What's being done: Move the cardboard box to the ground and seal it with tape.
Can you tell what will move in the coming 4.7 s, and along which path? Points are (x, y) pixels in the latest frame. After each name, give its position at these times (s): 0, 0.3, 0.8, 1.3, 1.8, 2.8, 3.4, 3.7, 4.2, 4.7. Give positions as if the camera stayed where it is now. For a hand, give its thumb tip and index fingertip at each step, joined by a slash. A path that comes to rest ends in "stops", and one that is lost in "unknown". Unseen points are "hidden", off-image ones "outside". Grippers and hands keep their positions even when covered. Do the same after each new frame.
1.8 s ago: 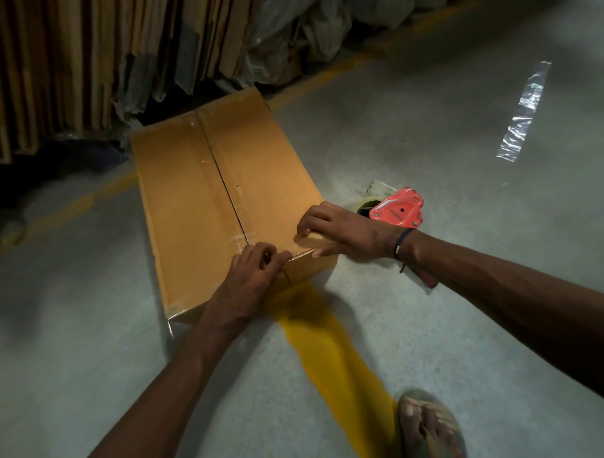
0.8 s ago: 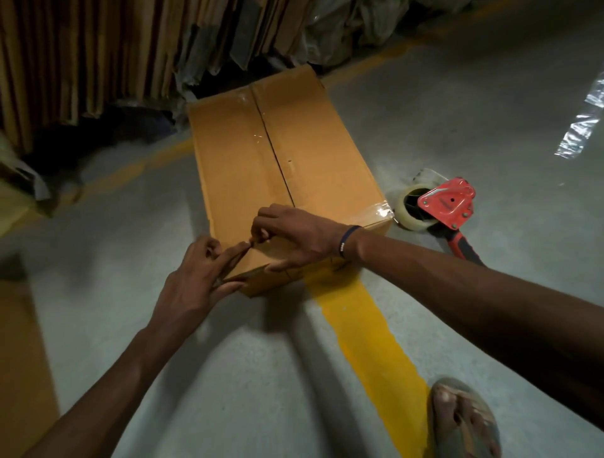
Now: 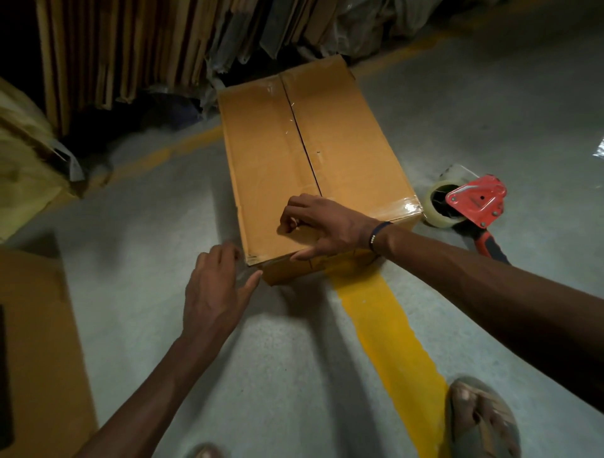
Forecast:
left hand: (259, 273)/(241, 261) (260, 269)/(243, 243) (256, 277)/(246, 245) (260, 269)/(254, 243) (255, 267)/(244, 239) (265, 258)/(251, 235) (273, 274)/(251, 250) (277, 267)/(248, 234) (318, 252)/(296, 210) (320, 251)/(294, 212)
right hand: (289, 258)/(286, 226) (290, 257)/(286, 225) (290, 256)/(286, 226) (290, 257)/(287, 225) (290, 256)/(286, 226) (287, 256)/(285, 226) (332, 195)/(343, 186) (364, 185)/(388, 167) (373, 192)/(378, 179) (422, 169)/(413, 174)

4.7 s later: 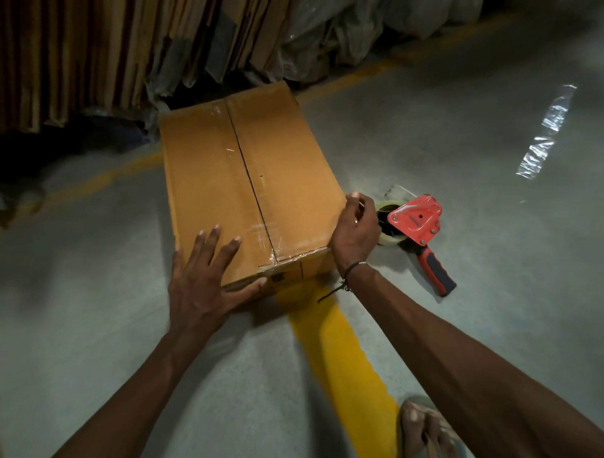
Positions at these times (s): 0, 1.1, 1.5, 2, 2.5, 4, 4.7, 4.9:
small taped cardboard box: (254, 193) (254, 194) (254, 195) (236, 82) hidden hidden outside outside
left hand: (261, 280)/(235, 240) (196, 212)/(182, 242) (198, 196)/(184, 204) (119, 143)/(108, 143) unknown
right hand: (358, 194)/(352, 197) (308, 177)/(320, 188) (306, 162)/(314, 160) (365, 79)/(362, 88) unknown

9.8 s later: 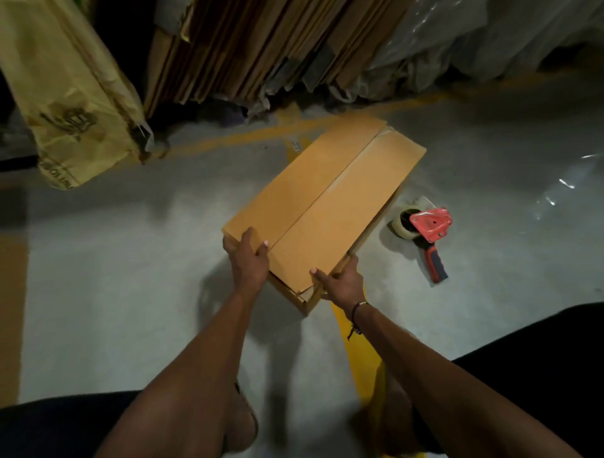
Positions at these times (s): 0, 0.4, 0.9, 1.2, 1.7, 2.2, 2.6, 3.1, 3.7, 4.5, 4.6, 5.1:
long Crompton cardboard box: (324, 208) (324, 207) (309, 207) (307, 203) (308, 203) (316, 214) stops
red tape dispenser with tape roll: (426, 228) (426, 228) (426, 228) (426, 228) (426, 228) (426, 228) (426, 228) (442, 231) (459, 215) (290, 152) (265, 153) (228, 131)
left hand: (269, 244)/(250, 232) (332, 269)/(264, 235) (264, 270)/(222, 216) (267, 251)/(219, 211) (274, 233)/(220, 208) (268, 241)/(241, 204) (370, 235)/(358, 198) (401, 231)/(392, 203) (399, 232)/(394, 208) (201, 230)/(223, 232) (190, 224)/(209, 232) (195, 180)/(210, 180)
right hand: (312, 268)/(351, 253) (333, 236)/(368, 202) (303, 269)/(320, 232) (344, 213)/(354, 199) (368, 201)/(397, 174) (389, 246)/(416, 217) (441, 244)/(459, 235) (442, 233)/(453, 253) (472, 209)/(479, 243) (357, 130)/(338, 220) (333, 136)/(319, 223) (277, 104)/(264, 187)

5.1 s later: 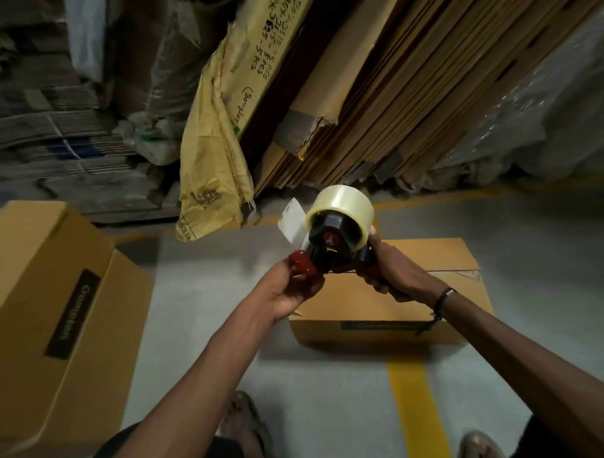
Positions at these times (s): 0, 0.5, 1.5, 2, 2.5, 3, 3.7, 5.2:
red tape dispenser with tape roll: (336, 234) (351, 226) (339, 237) (324, 253) (324, 259) (326, 260) (324, 262) (359, 266)
left hand: (310, 262)/(317, 261) (310, 252)/(318, 259) (260, 262)/(260, 267) (273, 266)/(274, 271) (279, 272)/(279, 277) (286, 283)/(283, 284) (297, 277)/(298, 285) (356, 296)/(348, 274)
right hand: (372, 226)/(353, 271) (378, 223)/(365, 261) (361, 225)/(361, 266) (342, 238)/(357, 267) (340, 243)/(355, 270) (342, 246)/(356, 271) (345, 246)/(350, 264) (383, 254)/(394, 278)

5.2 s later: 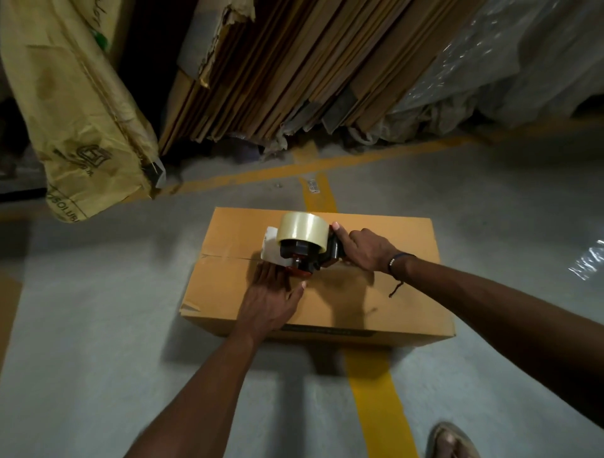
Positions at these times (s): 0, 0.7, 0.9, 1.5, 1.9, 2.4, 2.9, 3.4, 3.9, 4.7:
red tape dispenser with tape roll: (303, 244) (386, 250) (388, 249) (460, 254) (468, 256) (466, 261) (467, 262) (471, 262) (470, 261) (467, 256)
left hand: (301, 284)/(289, 255) (382, 293)/(355, 251) (389, 294)/(366, 256) (427, 296)/(391, 252) (454, 307)/(431, 257) (467, 295)/(426, 251) (518, 232)/(427, 247) (502, 233)/(442, 245) (499, 231)/(443, 247) (497, 251)/(440, 254)
right hand: (334, 227)/(349, 257) (420, 233)/(433, 268) (422, 233)/(439, 266) (501, 240)/(501, 259) (507, 239)/(518, 274) (502, 243)/(514, 274) (495, 241)/(510, 273) (494, 240)/(513, 269) (495, 238)/(517, 270) (491, 233)/(517, 262)

